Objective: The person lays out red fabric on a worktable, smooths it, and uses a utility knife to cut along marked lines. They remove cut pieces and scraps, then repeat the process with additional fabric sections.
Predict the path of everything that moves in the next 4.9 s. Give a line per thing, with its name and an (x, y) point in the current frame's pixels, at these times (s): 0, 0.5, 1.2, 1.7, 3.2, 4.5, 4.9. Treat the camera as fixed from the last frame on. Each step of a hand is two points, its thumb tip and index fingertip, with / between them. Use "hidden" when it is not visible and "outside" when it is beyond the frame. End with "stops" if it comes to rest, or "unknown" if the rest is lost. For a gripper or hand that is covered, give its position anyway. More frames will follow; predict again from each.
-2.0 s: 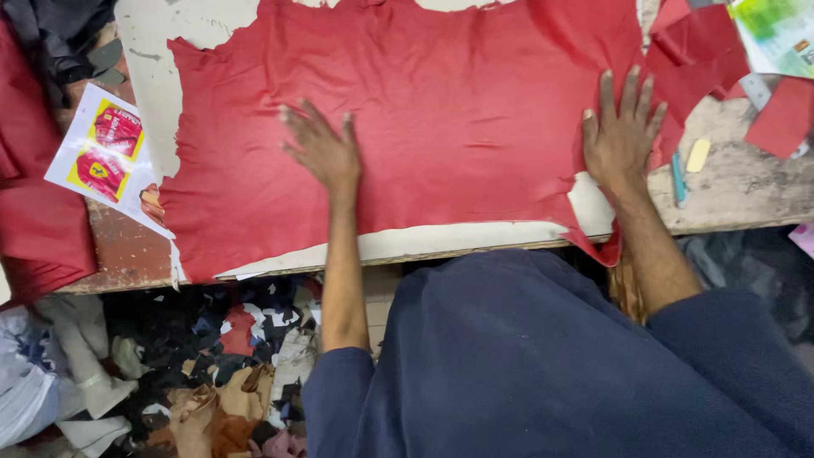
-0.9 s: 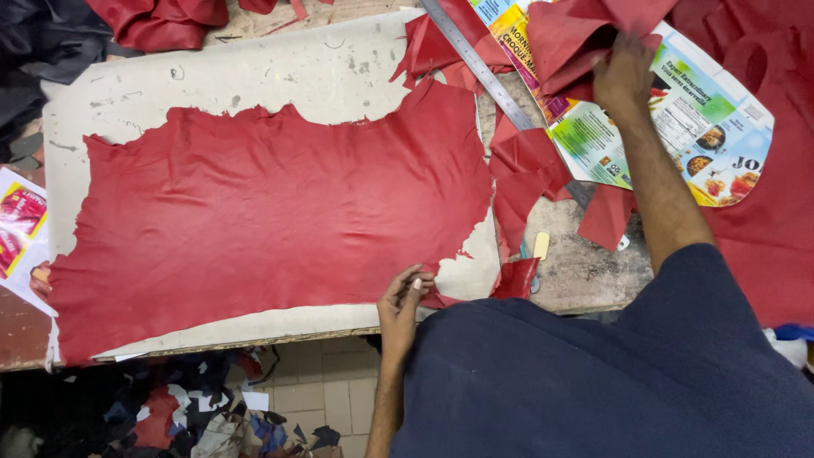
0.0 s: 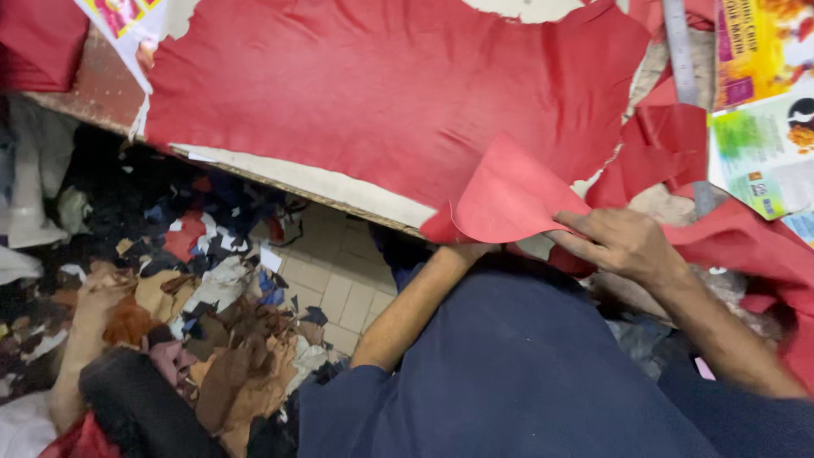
long light red leather pattern panel: (572, 216) (555, 248) (393, 116) (392, 121) (385, 116) (351, 96) (350, 100)
left hand: (499, 171)/(525, 167) (457, 211)/(441, 187) (244, 85)/(193, 56) (293, 134)/(266, 101) (319, 114)/(315, 67) (284, 108)/(277, 59) (308, 108)/(298, 67)
right hand: (578, 241)/(549, 229) (533, 280)/(511, 257) (447, 192)/(448, 161) (417, 203)/(446, 160) (441, 193)/(466, 176) (527, 221)/(512, 187) (523, 204)/(514, 162)

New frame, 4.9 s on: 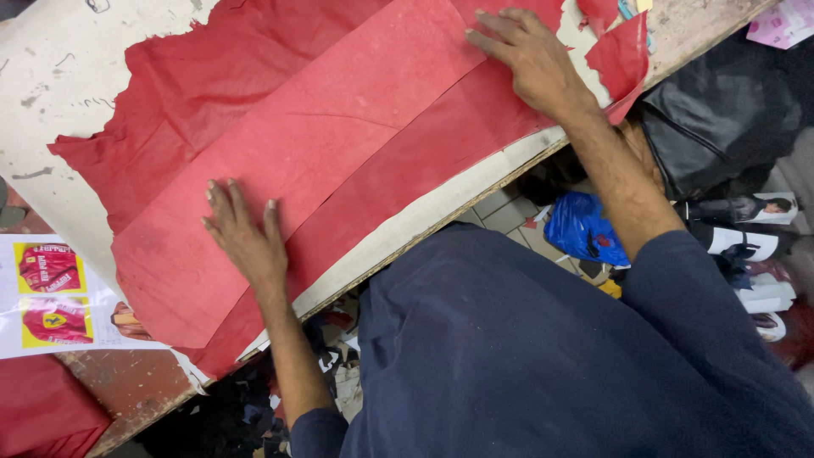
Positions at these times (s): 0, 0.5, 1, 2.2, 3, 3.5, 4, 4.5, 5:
long light red leather pattern panel: (299, 153) (319, 160) (316, 157) (307, 160) (309, 162) (314, 156) stops
left hand: (275, 200)/(228, 180) (321, 194)/(268, 170) (318, 187)/(268, 165) (255, 220)/(211, 226) (280, 219)/(231, 215) (281, 221)/(238, 214) (276, 214)/(230, 204) (271, 202)/(223, 189) (292, 223)/(244, 215)
right hand: (520, 62)/(477, 39) (549, 98)/(505, 82) (542, 101)/(507, 81) (514, 117)/(505, 87) (507, 87)/(495, 59) (517, 105)/(505, 78) (515, 104)/(506, 78) (522, 98)/(509, 77) (527, 94)/(514, 76)

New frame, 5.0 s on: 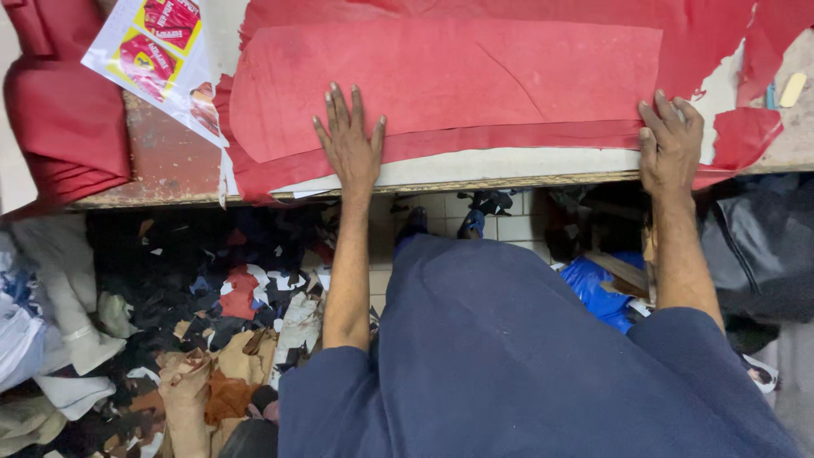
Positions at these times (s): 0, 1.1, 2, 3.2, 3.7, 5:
large red leather hide: (452, 10) (452, 10) (452, 10) (481, 37) (469, 35) (495, 37)
long light red leather pattern panel: (445, 76) (451, 69) (434, 69) (467, 87) (459, 90) (483, 97)
left hand: (382, 120)/(352, 86) (349, 123)/(342, 111) (288, 134)/(276, 128) (275, 74)/(247, 72) (265, 76)/(244, 78) (254, 61)/(247, 72)
right hand: (644, 130)/(642, 109) (527, 91)/(472, 70) (524, 84)/(471, 77) (517, 116)/(512, 79) (540, 91)/(592, 67) (546, 91)/(595, 66)

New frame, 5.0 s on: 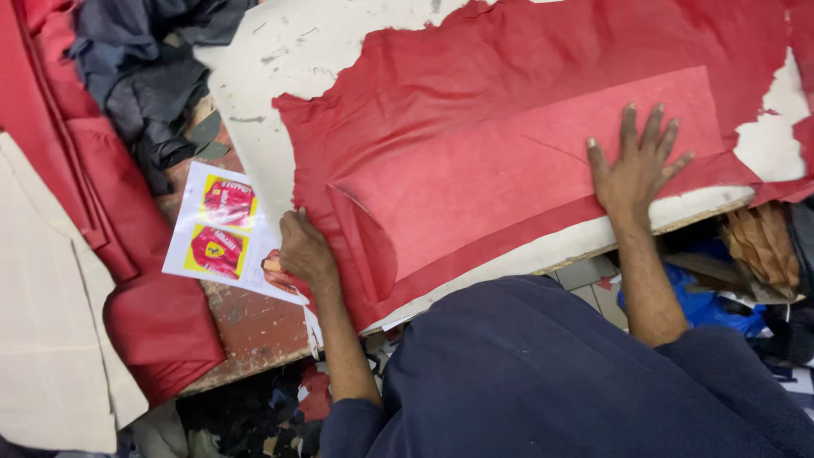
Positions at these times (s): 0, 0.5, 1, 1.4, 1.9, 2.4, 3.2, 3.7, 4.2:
large red leather hide: (515, 108) (508, 100) (493, 94) (476, 94) stops
long light red leather pattern panel: (521, 165) (520, 168) (517, 156) (522, 148) (509, 159) (502, 162) (510, 146) (502, 161) (500, 163)
left hand: (302, 209)/(298, 221) (297, 209)/(294, 219) (276, 212)/(271, 220) (282, 210)/(267, 202) (365, 241)/(349, 216) (389, 222)/(344, 208) (364, 177)/(321, 156) (359, 239)/(323, 208) (359, 248)/(323, 220)
right hand: (587, 144)/(629, 106) (584, 143)/(628, 105) (590, 135)/(635, 98) (594, 132)/(639, 91) (596, 131)/(641, 93) (597, 134)/(639, 94) (593, 136)/(636, 94) stops

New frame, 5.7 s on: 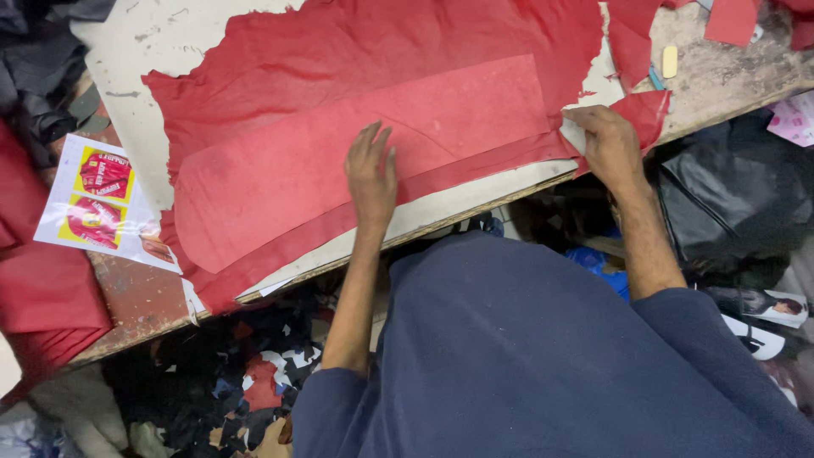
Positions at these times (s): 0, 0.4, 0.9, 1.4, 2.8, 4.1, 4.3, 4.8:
left hand: (390, 152)/(385, 129) (416, 128)/(419, 108) (377, 128)/(373, 112) (389, 133)/(375, 110) (401, 140)/(375, 110) stops
right hand: (586, 126)/(569, 112) (548, 135)/(545, 122) (534, 123)/(532, 118) unknown

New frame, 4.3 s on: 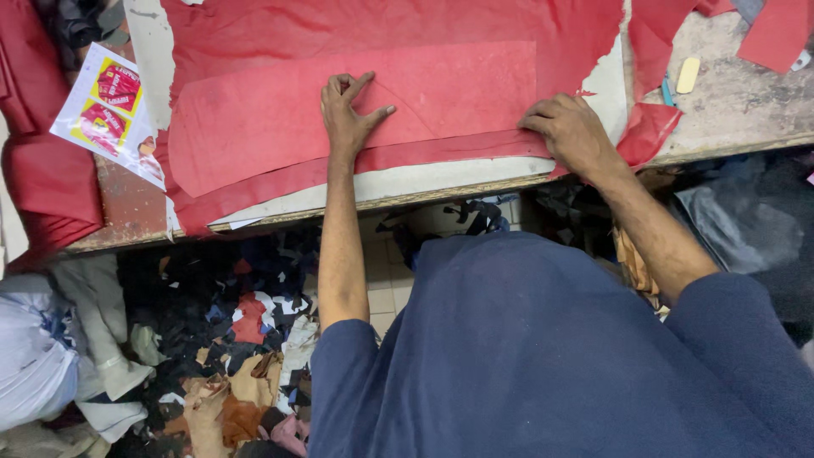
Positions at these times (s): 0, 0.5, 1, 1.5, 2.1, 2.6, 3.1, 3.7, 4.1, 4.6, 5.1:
teal utility knife: (666, 92) (666, 92) (666, 92) (666, 92) (670, 71) (791, 109) (546, 70) (541, 72) (541, 178) (453, 53) (171, 75)
irregular red leather scrap: (649, 130) (649, 130) (649, 130) (649, 130) (656, 137) (656, 170) (656, 170) hidden hidden hidden hidden
left hand: (393, 111)/(371, 74) (392, 115)/(371, 77) (392, 118)/(372, 80) (393, 120)/(380, 88) (457, 91)/(453, 60) (522, 130)/(526, 61) (528, 135)/(535, 56) (531, 139)/(538, 60) (536, 136)/(541, 52) (281, 88)/(230, 77) (287, 104)/(210, 91)
right hand: (542, 128)/(524, 124) (538, 142)/(523, 134) (535, 153)/(521, 140) (665, 113)/(687, 93) (683, 111)/(688, 99) (775, 135)/(792, 118) (542, 81)/(551, 54) (544, 90)/(545, 70) (548, 188)/(551, 167) (478, 71)/(474, 49) (194, 80)/(176, 76)

